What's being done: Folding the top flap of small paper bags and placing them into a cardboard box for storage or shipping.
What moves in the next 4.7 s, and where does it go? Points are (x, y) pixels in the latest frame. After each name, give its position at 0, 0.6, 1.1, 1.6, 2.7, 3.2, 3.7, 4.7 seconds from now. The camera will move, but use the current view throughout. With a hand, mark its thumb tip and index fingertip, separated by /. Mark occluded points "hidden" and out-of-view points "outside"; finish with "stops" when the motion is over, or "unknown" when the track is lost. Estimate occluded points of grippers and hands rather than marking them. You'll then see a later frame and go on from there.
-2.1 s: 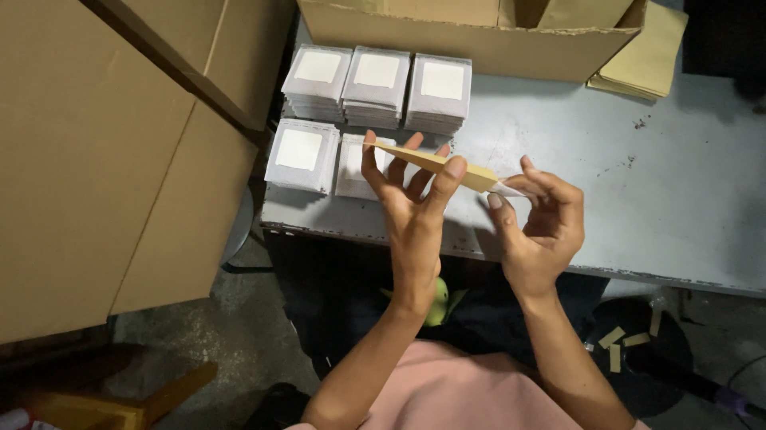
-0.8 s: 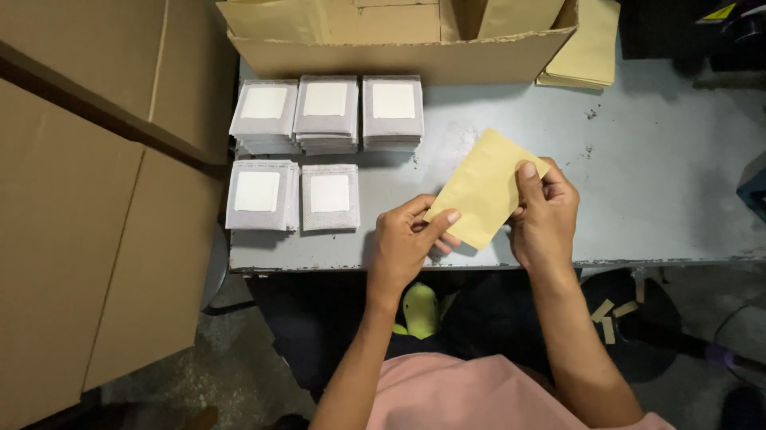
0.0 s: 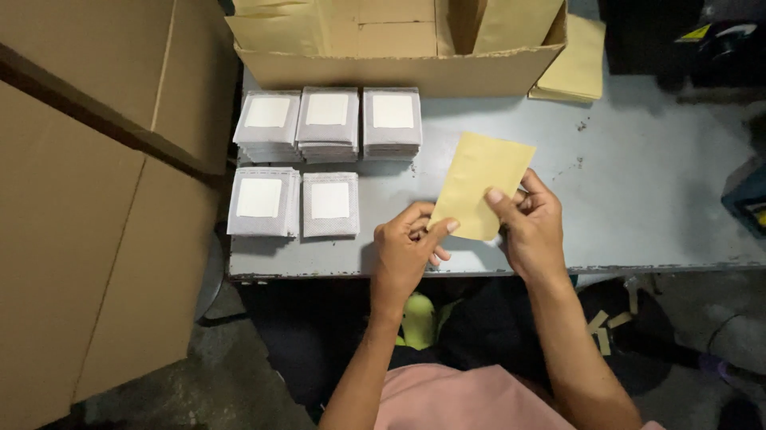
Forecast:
tan paper bag: (481, 186) (487, 146) outside outside outside outside outside outside
left hand: (456, 224)/(449, 219) (451, 126)/(443, 117) outside outside outside outside outside (522, 160)/(528, 139)
right hand: (485, 188)/(494, 168) (520, 124)/(530, 111) outside outside outside outside outside (565, 94)/(558, 71)

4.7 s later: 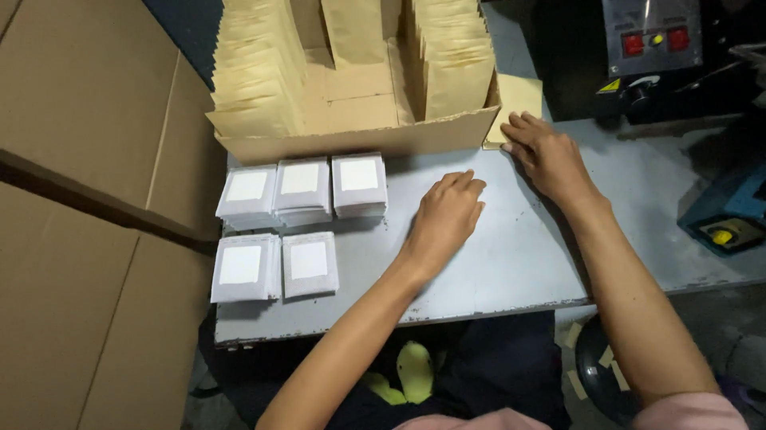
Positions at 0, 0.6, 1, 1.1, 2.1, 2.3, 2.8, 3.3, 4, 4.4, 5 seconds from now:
tan paper bag: (519, 102) (516, 116) (535, 156) (515, 187) (430, 256) (413, 259) (409, 274) (426, 270) (414, 252) (408, 242) (409, 246)
left hand: (478, 206)/(481, 186) (477, 216)/(478, 199) (496, 207)/(449, 149) (493, 209)/(464, 177) (374, 254)/(397, 236) (393, 264)/(372, 229) (393, 268)/(370, 228) (429, 291)/(410, 299) (399, 263)/(387, 251) (391, 255)/(384, 248) (387, 256)/(382, 251)
right hand: (509, 145)/(500, 126) (500, 148)/(499, 143) (581, 153)/(576, 148) (559, 168)/(554, 159) (464, 243)/(464, 241) (473, 235)/(457, 233) (444, 274)/(448, 249) (451, 267)/(456, 245) (469, 235)/(474, 225) (456, 240)/(471, 212) (461, 243)/(481, 228)

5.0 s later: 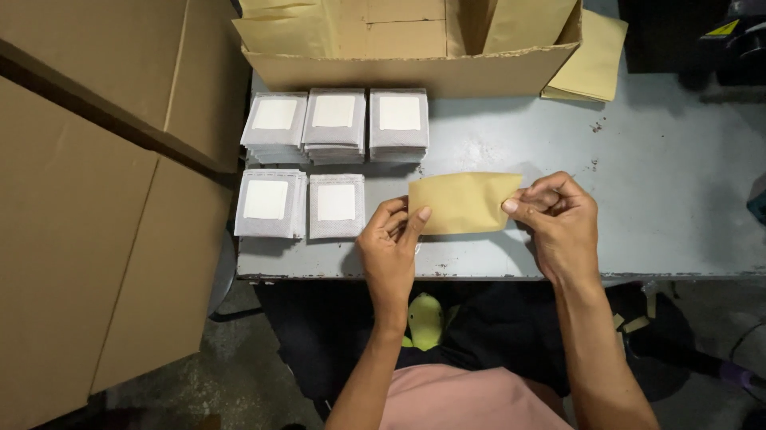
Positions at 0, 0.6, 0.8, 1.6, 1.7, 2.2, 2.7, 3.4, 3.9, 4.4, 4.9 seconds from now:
tan paper bag: (463, 203) (464, 206) (466, 203) (477, 203) (478, 202) (487, 192) (489, 189) (491, 190) (463, 240) (278, 260) (203, 284)
left hand: (425, 211)/(418, 204) (428, 210)/(420, 204) (430, 214)/(420, 204) (428, 213)/(432, 210) (422, 212)/(431, 212) (436, 218)/(433, 201) (443, 222)/(424, 187) (427, 219)/(409, 187) (490, 262)/(405, 183) (297, 285)/(215, 221) (204, 307)/(144, 255)
right hand: (505, 205)/(529, 190) (498, 209)/(511, 195) (491, 204)/(498, 199) (525, 194)/(510, 202) (524, 194)/(509, 202) (535, 187)/(517, 194) (535, 183)/(520, 185) (545, 199)/(520, 196) (492, 314)/(480, 249) (400, 256)/(390, 239) (323, 249)/(304, 227)

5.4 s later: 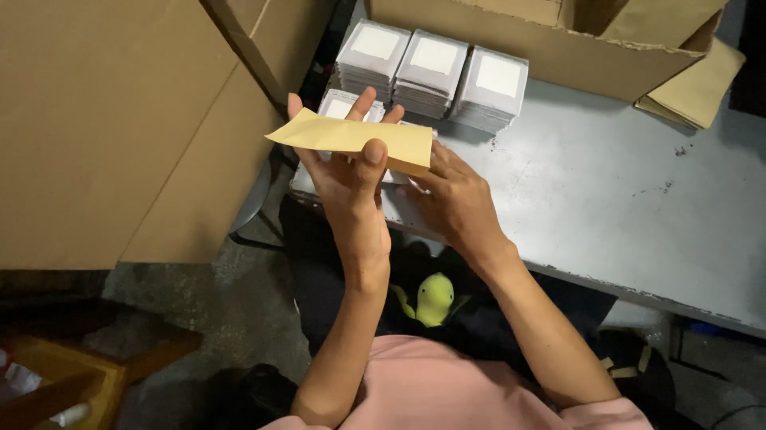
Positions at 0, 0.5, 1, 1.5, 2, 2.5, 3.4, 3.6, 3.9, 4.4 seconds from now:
tan paper bag: (353, 137) (385, 127) (503, 126) (514, 132) (520, 136) (520, 141) (597, 148) (581, 152) (584, 149) (570, 153)
white filter sachet: (413, 127) (486, 135) (583, 190) (567, 183) (556, 180) hidden hidden hidden hidden hidden
left hand: (374, 145)/(290, 98) (403, 135)/(317, 89) (501, 115)/(427, 92) (512, 131)/(429, 101) (520, 139)/(432, 107) (530, 141)/(446, 110) (539, 173)/(532, 159) (537, 180)/(531, 160) (537, 185)/(533, 151) (550, 141)/(535, 158)
right hand: (404, 186)/(401, 162) (521, 140)/(506, 135) (581, 187)/(614, 191) (557, 176)/(574, 177) (547, 173)/(555, 164) (545, 185)/(577, 147) (587, 156)/(638, 121) (567, 170)/(581, 151) (603, 164)/(592, 147) (572, 163)/(569, 157)

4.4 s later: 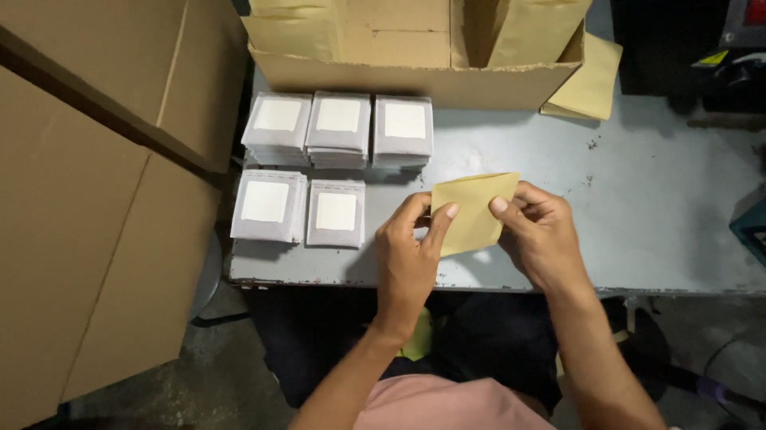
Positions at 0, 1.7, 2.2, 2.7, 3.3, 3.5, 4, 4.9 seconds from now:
tan paper bag: (473, 213) outside outside outside stops
tan paper bag: (590, 78) (590, 78) (590, 78) (590, 78) (590, 78) (590, 78) (614, 89) (469, 224)
left hand: (454, 201)/(447, 216) outside outside outside (513, 220)/(518, 196) (507, 253)/(510, 226) (498, 264)/(499, 236) (427, 224)/(430, 222)

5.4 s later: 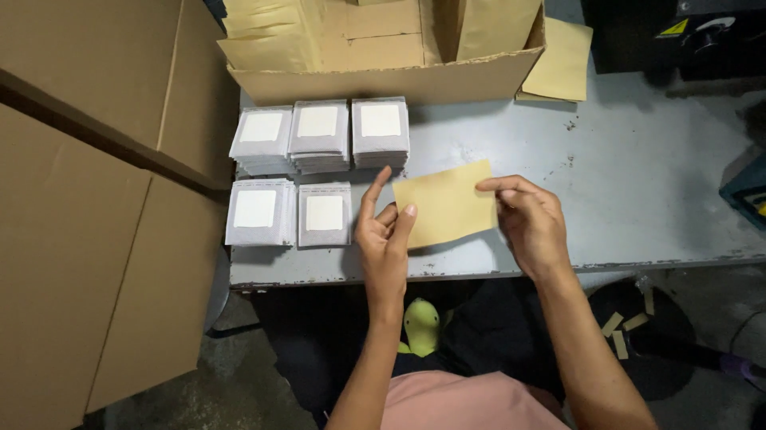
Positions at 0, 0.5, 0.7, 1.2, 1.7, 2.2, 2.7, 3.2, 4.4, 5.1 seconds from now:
tan paper bag: (445, 204) (448, 206) (460, 180) (460, 207) (441, 198) (429, 195) (432, 198) (437, 198) (460, 186) (457, 194)
left hand: (409, 211)/(383, 177) (412, 203)/(405, 182) (437, 215)/(412, 189) (457, 228)/(442, 214) (415, 210)/(417, 215) (389, 200)/(397, 206) (389, 197)/(396, 206) (392, 203)/(397, 203) (421, 206)/(418, 202) (427, 211)/(415, 190)
right hand: (503, 191)/(484, 187) (477, 204)/(484, 197) (472, 213)/(489, 199) (479, 197)/(487, 193) (496, 186)/(496, 186) (482, 199)/(493, 168) (479, 204)/(497, 187) (478, 197)/(481, 198) (517, 175)/(498, 178) (513, 182)/(497, 196)

